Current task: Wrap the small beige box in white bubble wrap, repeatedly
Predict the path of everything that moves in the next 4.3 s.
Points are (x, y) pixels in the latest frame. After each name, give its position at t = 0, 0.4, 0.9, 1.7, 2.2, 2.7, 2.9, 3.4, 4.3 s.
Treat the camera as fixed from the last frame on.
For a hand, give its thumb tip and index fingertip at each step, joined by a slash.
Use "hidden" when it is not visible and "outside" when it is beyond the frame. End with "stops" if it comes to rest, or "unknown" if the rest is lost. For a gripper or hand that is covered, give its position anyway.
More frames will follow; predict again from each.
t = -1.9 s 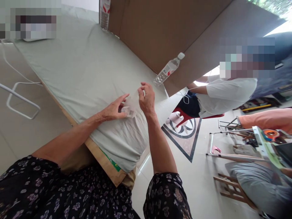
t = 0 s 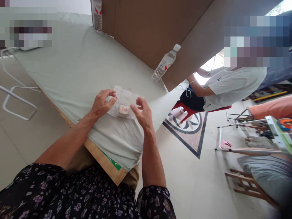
small beige box: (123, 111) (123, 111) (137, 107) (152, 108) (153, 106) (128, 111) stops
white bubble wrap sheet: (124, 103) (124, 111) (125, 111) (123, 108) (124, 108) (123, 108) (122, 108) (123, 107) (127, 103)
left hand: (115, 98)/(115, 94) (118, 107)/(119, 105) (116, 114)/(121, 101) (119, 115)/(121, 103) (118, 118)/(121, 102) (118, 119)/(122, 102) (118, 119)/(122, 102) (117, 118)/(122, 103) (126, 109)/(124, 110)
right hand: (132, 104)/(136, 98) (123, 133)/(121, 130) (134, 109)/(138, 101) (129, 113)/(131, 106) (149, 107)/(155, 102) (124, 115)/(123, 104) (123, 115)/(123, 104) (122, 114)/(122, 103) (132, 110)/(132, 112)

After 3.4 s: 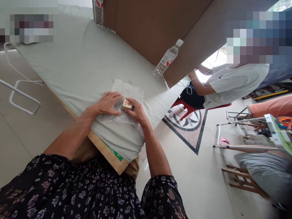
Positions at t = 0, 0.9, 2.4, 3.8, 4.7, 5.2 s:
white bubble wrap sheet: (125, 102) (129, 97) (124, 98) (134, 102) (130, 98) (127, 100)
left hand: (119, 113)/(124, 98) (128, 104)/(126, 104) (110, 101)/(106, 96) (127, 108)/(127, 107) (128, 109)/(129, 107) (125, 108)/(127, 100)
right hand: (124, 109)/(124, 98) (134, 105)/(134, 107) (122, 109)/(122, 106) (141, 112)/(146, 108) (130, 104)/(135, 96) (130, 113)/(125, 99)

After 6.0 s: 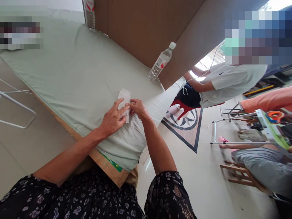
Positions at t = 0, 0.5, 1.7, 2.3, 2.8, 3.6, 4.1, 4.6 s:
white bubble wrap sheet: (125, 104) (124, 102) (122, 113) (121, 113) (120, 113) (118, 112) (118, 112) (119, 110)
left hand: (123, 116)/(128, 106) (123, 115)/(127, 111) (123, 116)/(123, 112) (125, 110)/(125, 107) (122, 113)/(123, 103) (118, 104)/(118, 96) (115, 104)/(117, 99) (115, 102)/(117, 98)
right hand: (123, 102)/(126, 102) (125, 100)/(125, 102) (126, 109)/(123, 114) (124, 112)/(122, 110) (125, 103)/(123, 104) (121, 108)/(117, 108) (117, 117)/(115, 112) (117, 114)/(119, 100)

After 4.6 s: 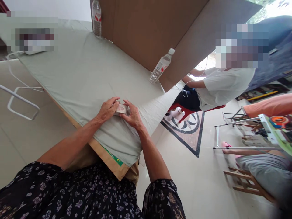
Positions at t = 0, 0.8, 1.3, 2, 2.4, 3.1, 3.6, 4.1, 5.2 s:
small beige box: (121, 109) (124, 105) (117, 104) (116, 103) (120, 104) (113, 110) (120, 107) stops
white bubble wrap sheet: (121, 109) (123, 105) (119, 104) (120, 104) (123, 105) (122, 105) (123, 101) (123, 104) (123, 104)
left hand: (118, 102)/(119, 98) (118, 110)/(118, 94) (119, 110)/(119, 95) (119, 110)/(120, 95) (120, 111)/(121, 95) (120, 105)/(123, 97) (120, 103)/(116, 97) (110, 98)/(110, 100) (116, 102)/(117, 98)
right hand: (119, 113)/(122, 100) (123, 110)/(127, 99) (122, 106)/(121, 104) (123, 105)/(121, 106) (129, 93)/(127, 95) (128, 91)/(131, 93) (131, 98)/(130, 101) (135, 97)/(134, 99) (129, 124)/(126, 123)

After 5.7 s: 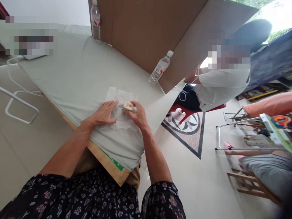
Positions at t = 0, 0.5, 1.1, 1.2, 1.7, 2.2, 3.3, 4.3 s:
small beige box: (129, 107) (140, 107) (149, 108) (149, 108) (149, 108) (129, 108) (122, 108) (124, 108)
white bubble wrap sheet: (120, 107) (122, 107) (121, 107) (121, 107) (122, 108) (120, 109) (121, 107) (123, 100)
left hand: (115, 119)/(118, 102) (115, 118)/(119, 102) (117, 118)/(120, 109) (117, 119)/(121, 111) (114, 120)/(118, 106) (114, 120)/(117, 104) (113, 120)/(118, 104) (122, 106)/(119, 107)
right hand: (127, 110)/(129, 101) (136, 111)/(138, 102) (124, 120)/(128, 110) (124, 120)/(128, 110) (146, 110)/(154, 102) (128, 112)/(129, 102) (122, 113)/(121, 101) (127, 107)/(129, 109)

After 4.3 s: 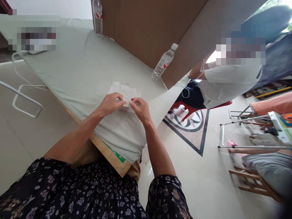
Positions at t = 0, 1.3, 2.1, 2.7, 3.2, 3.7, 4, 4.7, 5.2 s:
small beige box: (126, 104) (124, 109) (119, 110) hidden hidden hidden (124, 110) hidden hidden
white bubble wrap sheet: (125, 96) (125, 100) (123, 100) (122, 99) (123, 97) (126, 98) (131, 104) (130, 101) (129, 99)
left hand: (124, 102)/(122, 103) (124, 105)/(122, 106) (113, 104)/(115, 99) (108, 102)/(100, 96) (115, 103)/(113, 104) (121, 108)/(124, 109) (124, 109)/(125, 108) stops
right hand: (130, 103)/(132, 105) (129, 105)/(130, 107) (123, 109)/(121, 108) (123, 108)/(120, 108) (122, 108)/(120, 107) (127, 110)/(124, 112) (141, 108)/(140, 103) (131, 109)/(138, 99) (130, 103)/(136, 95)

